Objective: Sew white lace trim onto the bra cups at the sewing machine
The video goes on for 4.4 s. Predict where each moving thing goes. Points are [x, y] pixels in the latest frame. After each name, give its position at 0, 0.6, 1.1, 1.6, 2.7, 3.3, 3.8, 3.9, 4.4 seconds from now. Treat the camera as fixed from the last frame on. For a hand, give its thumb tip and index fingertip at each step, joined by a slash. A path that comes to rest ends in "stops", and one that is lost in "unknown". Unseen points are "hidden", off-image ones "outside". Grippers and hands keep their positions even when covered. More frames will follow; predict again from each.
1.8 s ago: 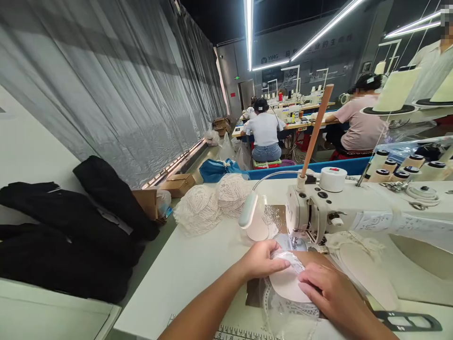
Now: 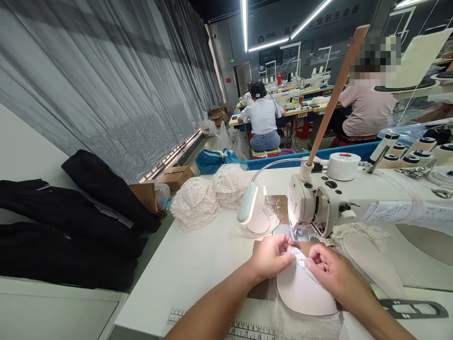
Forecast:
pale pink bra cup with white lace trim: [304, 288] [300, 281] [296, 279] [291, 270] [282, 265] [283, 266] [286, 268] [286, 268] [286, 263]
left hand: [296, 259]/[295, 250] [288, 250]/[293, 249] [291, 263]/[296, 244] [288, 257]/[296, 240] [288, 261]/[288, 254] [288, 265]/[297, 254] [286, 266]/[300, 255] [287, 267]/[298, 256] [286, 259]/[296, 247]
right hand: [307, 259]/[316, 269] [309, 261]/[301, 261] [306, 258]/[298, 246] [306, 255]/[298, 245] [314, 262]/[297, 257] [315, 258]/[298, 247] [316, 261]/[298, 253] [317, 261]/[298, 252] [315, 256]/[298, 245]

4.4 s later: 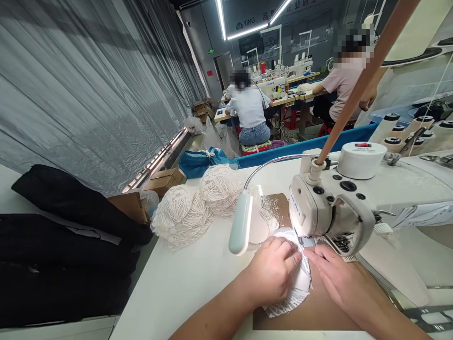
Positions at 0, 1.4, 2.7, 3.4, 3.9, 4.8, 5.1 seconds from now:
pale pink bra cup with white lace trim: [294, 278] [287, 257] [283, 246] [283, 244] [282, 242] [288, 242] [282, 239]
left hand: [294, 273]/[303, 256] [296, 260]/[300, 246] [287, 272]/[290, 266] [300, 277]/[305, 258] [301, 271]/[303, 248] [293, 271]/[305, 262] [296, 277]/[301, 265]
right hand: [326, 265]/[304, 252] [321, 268]/[302, 252] [324, 275]/[302, 271] [327, 276]/[306, 272] [325, 268]/[302, 252] [313, 290]/[304, 281] [326, 290]/[304, 282]

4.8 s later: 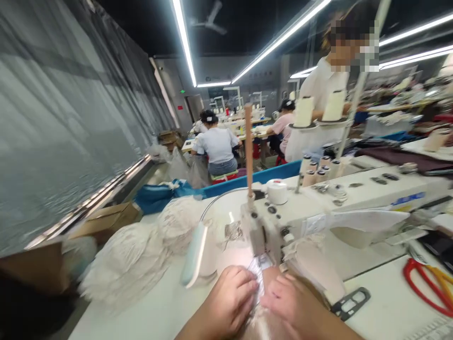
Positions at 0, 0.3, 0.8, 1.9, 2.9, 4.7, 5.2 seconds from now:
pale pink bra cup with white lace trim: [249, 268] [244, 267] [243, 268] [244, 268] [243, 263] [255, 298] [256, 293]
left hand: [253, 297]/[263, 285] [256, 304]/[261, 290] [257, 307]/[264, 286] [254, 312]/[264, 309] [257, 291]/[262, 276] [267, 307]/[265, 285] [264, 300]/[263, 276]
right hand: [273, 314]/[265, 307] [283, 310]/[265, 308] [283, 307]/[264, 308] [284, 306]/[266, 305] [285, 293]/[265, 284] [279, 307]/[279, 312] [279, 306]/[274, 307]

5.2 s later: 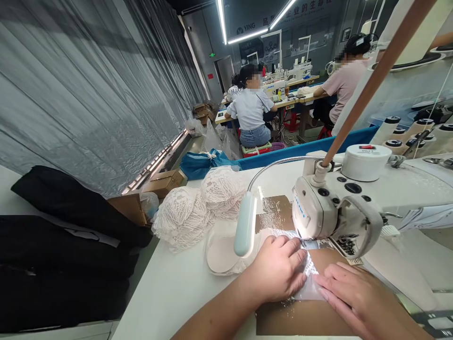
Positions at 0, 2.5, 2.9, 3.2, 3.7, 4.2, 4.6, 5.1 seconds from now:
pale pink bra cup with white lace trim: [297, 269] outside outside outside outside outside [303, 338] [310, 338]
small black thread snips: hidden hidden [369, 311] [336, 309] [318, 307] [321, 298] [327, 290] [327, 283]
left hand: [310, 280]/[307, 256] [297, 303]/[294, 283] [307, 313]/[304, 301] [310, 323]/[312, 306] [310, 329]/[301, 330] [303, 339]/[304, 307] [272, 300]/[281, 268] [287, 297]/[293, 267]

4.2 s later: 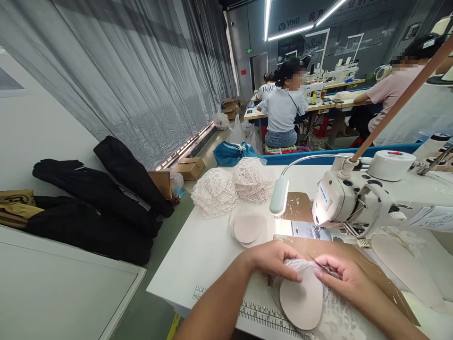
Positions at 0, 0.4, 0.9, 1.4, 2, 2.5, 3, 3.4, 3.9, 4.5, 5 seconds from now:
pale pink bra cup with white lace trim: [306, 297] [307, 286] [314, 286] [324, 298] [326, 303] [326, 303] [308, 295] [342, 302] stops
pale pink bra cup with white lace trim: [250, 229] [250, 229] [250, 229] [250, 229] [250, 229] [250, 229] [275, 239] [283, 256] [288, 270] [290, 279] [292, 279]
small black thread snips: [326, 269] [333, 267] [334, 260] [331, 265] [332, 262] [328, 270] [333, 263] [336, 259] [315, 252] [321, 258] [316, 255]
left hand: [308, 284]/[310, 272] [285, 261]/[294, 243] [297, 260]/[306, 243] [292, 250]/[288, 251] [322, 273]/[315, 270] [322, 270]/[317, 273] [280, 231]/[278, 217] [284, 233]/[280, 237] [306, 266]/[305, 244] [309, 260]/[307, 258] [310, 261]/[306, 260]
right hand: [313, 267]/[311, 272] [324, 267]/[330, 279] [315, 261]/[322, 261] [318, 262]/[317, 270] [327, 261]/[318, 255] [321, 266]/[315, 270] [317, 298]/[307, 296] [322, 260]/[316, 251] [305, 249]/[300, 257] [313, 253]/[305, 250] [310, 251]/[306, 256]

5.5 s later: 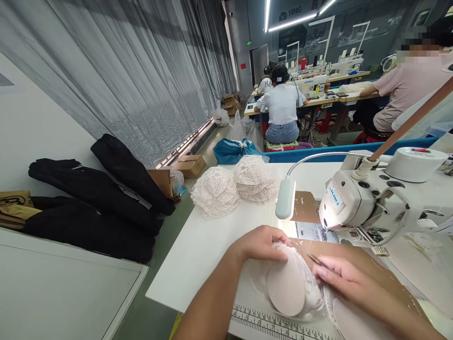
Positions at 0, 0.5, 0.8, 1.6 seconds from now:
pale pink bra cup with white lace trim: [290, 285] [300, 288] [300, 288] [301, 291]
small black thread snips: [323, 265] [325, 259] [324, 254] [320, 262]
left hand: [290, 264]/[293, 251] [309, 269]/[307, 257] [312, 265]/[311, 260] [317, 269]/[303, 266]
right hand: [316, 260]/[318, 278] [312, 258]/[313, 268] [322, 249]/[309, 240] [314, 261]/[307, 262]

